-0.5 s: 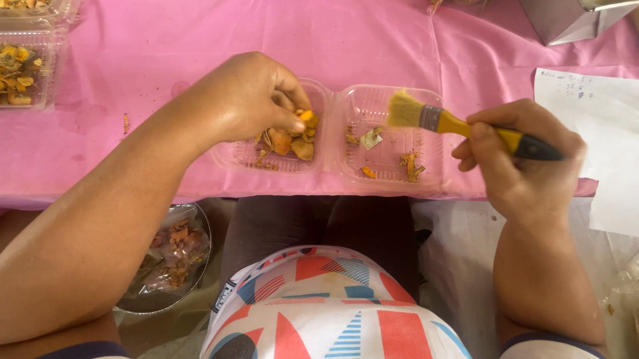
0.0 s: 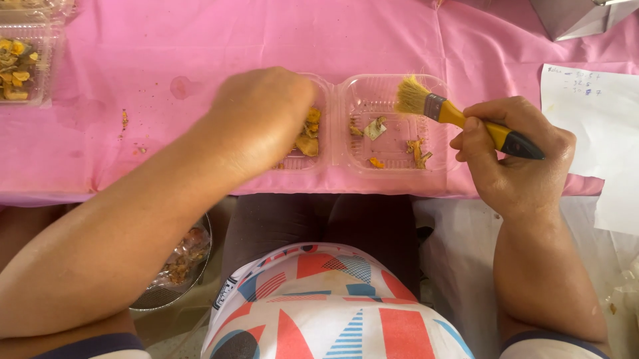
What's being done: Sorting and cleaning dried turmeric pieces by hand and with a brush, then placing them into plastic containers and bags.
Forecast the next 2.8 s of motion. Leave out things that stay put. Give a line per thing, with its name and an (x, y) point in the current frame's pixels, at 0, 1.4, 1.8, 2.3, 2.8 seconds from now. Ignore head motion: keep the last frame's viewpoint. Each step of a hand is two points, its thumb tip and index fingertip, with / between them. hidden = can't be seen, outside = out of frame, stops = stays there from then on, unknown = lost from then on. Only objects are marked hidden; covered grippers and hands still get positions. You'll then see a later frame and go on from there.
yellow and black paintbrush: (467, 121) (509, 113) (466, 140) (509, 112) (470, 105)
small brownish turmeric scrap: (355, 128) (388, 98) (387, 77) hidden hidden
left hand: (265, 132)/(288, 134) (370, 93)/(382, 109) (385, 83)/(380, 80) (219, 120)/(241, 129) (412, 137)/(413, 142)
right hand: (474, 119)/(468, 117) (526, 117)/(524, 112) (485, 142)/(479, 136) (526, 110)/(522, 110) (478, 104)/(470, 107)

